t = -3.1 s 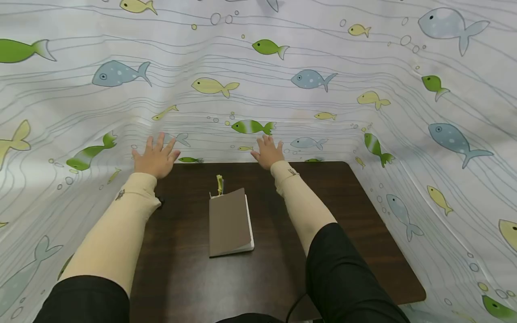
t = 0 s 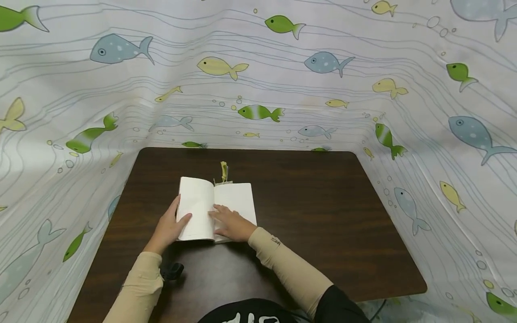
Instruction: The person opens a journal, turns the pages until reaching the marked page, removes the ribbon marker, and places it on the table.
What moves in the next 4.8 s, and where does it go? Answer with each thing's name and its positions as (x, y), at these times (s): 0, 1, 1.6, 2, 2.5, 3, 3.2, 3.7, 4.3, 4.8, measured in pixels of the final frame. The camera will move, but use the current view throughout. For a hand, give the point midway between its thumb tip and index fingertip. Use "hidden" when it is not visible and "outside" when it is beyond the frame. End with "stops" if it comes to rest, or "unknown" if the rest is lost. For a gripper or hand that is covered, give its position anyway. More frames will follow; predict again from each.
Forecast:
right hand: (206, 224) (242, 220) (230, 208) (198, 224) (217, 227) (240, 221) (240, 222) (238, 222) (242, 214) (233, 197)

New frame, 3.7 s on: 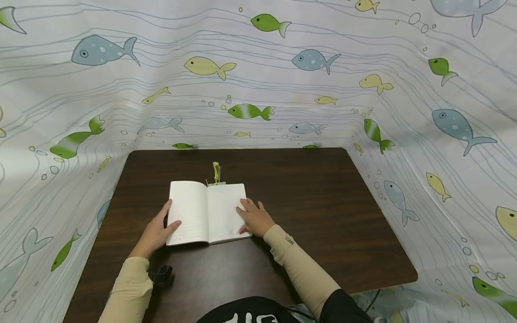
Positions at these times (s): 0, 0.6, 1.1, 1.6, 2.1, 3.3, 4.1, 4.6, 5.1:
cream bookmark with yellow tassel: hidden hidden hidden (217, 207) (217, 206) (218, 209) (321, 192) (331, 191) (334, 194)
right hand: (232, 221) (235, 213) (225, 197) (194, 225) (200, 218) (217, 207) (322, 192) (333, 194) (301, 186)

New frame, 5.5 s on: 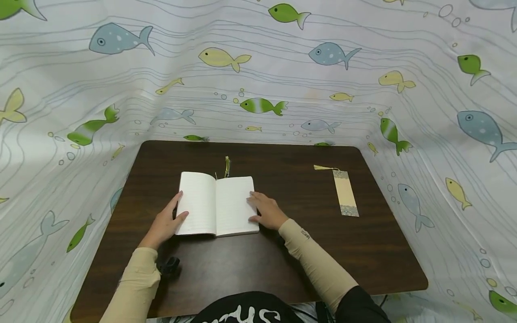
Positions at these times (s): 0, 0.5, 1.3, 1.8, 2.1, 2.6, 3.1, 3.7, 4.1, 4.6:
right hand: (246, 209) (241, 218) (243, 211) (224, 201) (204, 220) (207, 223) (238, 220) (242, 217) (243, 209) (222, 205)

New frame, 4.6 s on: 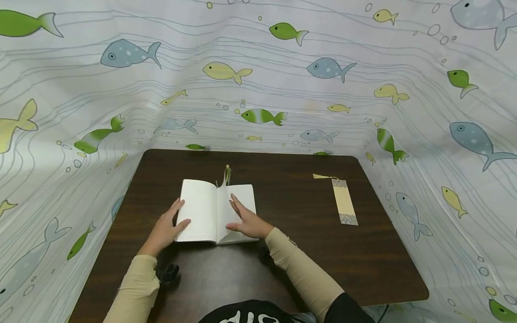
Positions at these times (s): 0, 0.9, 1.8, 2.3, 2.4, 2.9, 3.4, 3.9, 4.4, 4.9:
left hand: (181, 211) (186, 214) (187, 220) (186, 220) (185, 220) (183, 213) (181, 210) (184, 216) stops
right hand: (223, 212) (198, 236) (247, 225) (246, 215) (245, 212) (219, 217) (200, 233) (225, 223) (223, 209) (230, 210)

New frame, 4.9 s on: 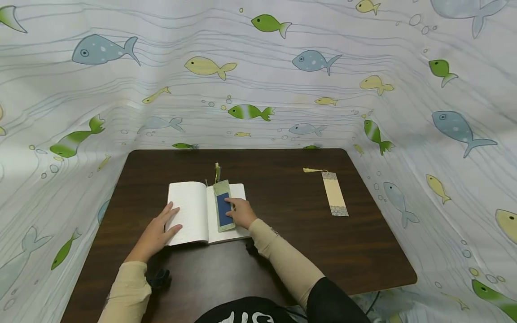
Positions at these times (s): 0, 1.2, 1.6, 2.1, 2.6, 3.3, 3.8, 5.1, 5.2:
blue bookmark with green border and tassel: (224, 206) (307, 193) stops
right hand: (220, 209) (290, 194) (239, 221) (239, 223) (232, 209) (192, 239) (219, 228) (232, 211) (231, 211)

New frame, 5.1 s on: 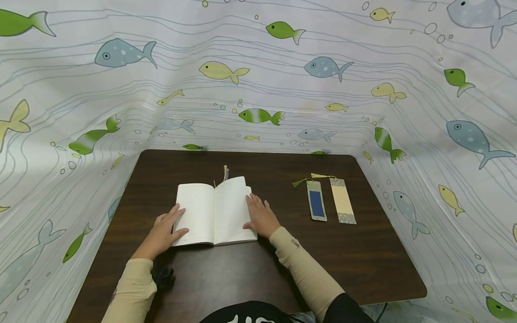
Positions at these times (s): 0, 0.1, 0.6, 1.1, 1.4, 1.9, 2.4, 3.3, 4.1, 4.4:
right hand: (240, 213) (239, 213) (230, 202) (199, 238) (199, 239) (233, 225) (244, 222) (236, 216) (200, 241) (202, 240)

